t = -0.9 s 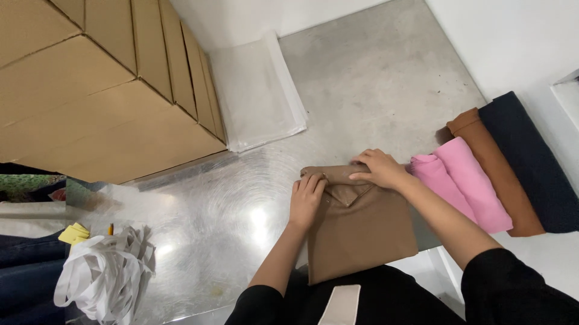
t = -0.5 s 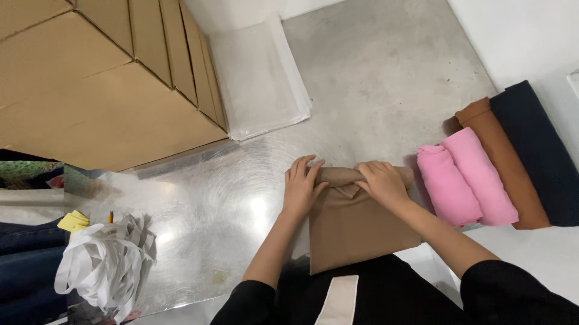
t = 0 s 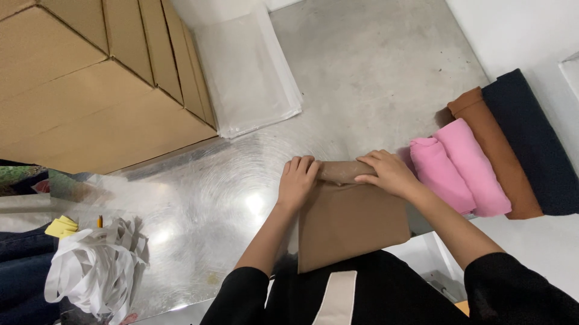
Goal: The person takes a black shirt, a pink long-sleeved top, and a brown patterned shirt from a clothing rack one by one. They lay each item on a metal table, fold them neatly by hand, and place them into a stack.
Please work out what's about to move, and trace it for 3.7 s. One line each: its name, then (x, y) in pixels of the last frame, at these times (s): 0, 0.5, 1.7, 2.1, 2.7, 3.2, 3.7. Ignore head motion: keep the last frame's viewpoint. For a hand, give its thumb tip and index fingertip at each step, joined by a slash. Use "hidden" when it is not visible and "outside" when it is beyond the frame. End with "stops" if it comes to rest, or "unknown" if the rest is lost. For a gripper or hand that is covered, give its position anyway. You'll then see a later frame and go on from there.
brown shirt: (353, 213) (347, 205) (334, 189) (335, 192) (326, 204) (328, 215) (324, 224)
left hand: (314, 175)/(316, 167) (312, 167)/(308, 154) (305, 198)/(294, 176) (300, 207)/(287, 181) (306, 201)/(305, 175) (304, 215)/(313, 195) (318, 199)/(317, 191)
right hand: (355, 178)/(358, 161) (349, 160)/(351, 145) (334, 165)/(328, 147) (333, 167)/(337, 143) (327, 207)/(323, 187) (329, 210)/(338, 184) (336, 227)/(330, 207)

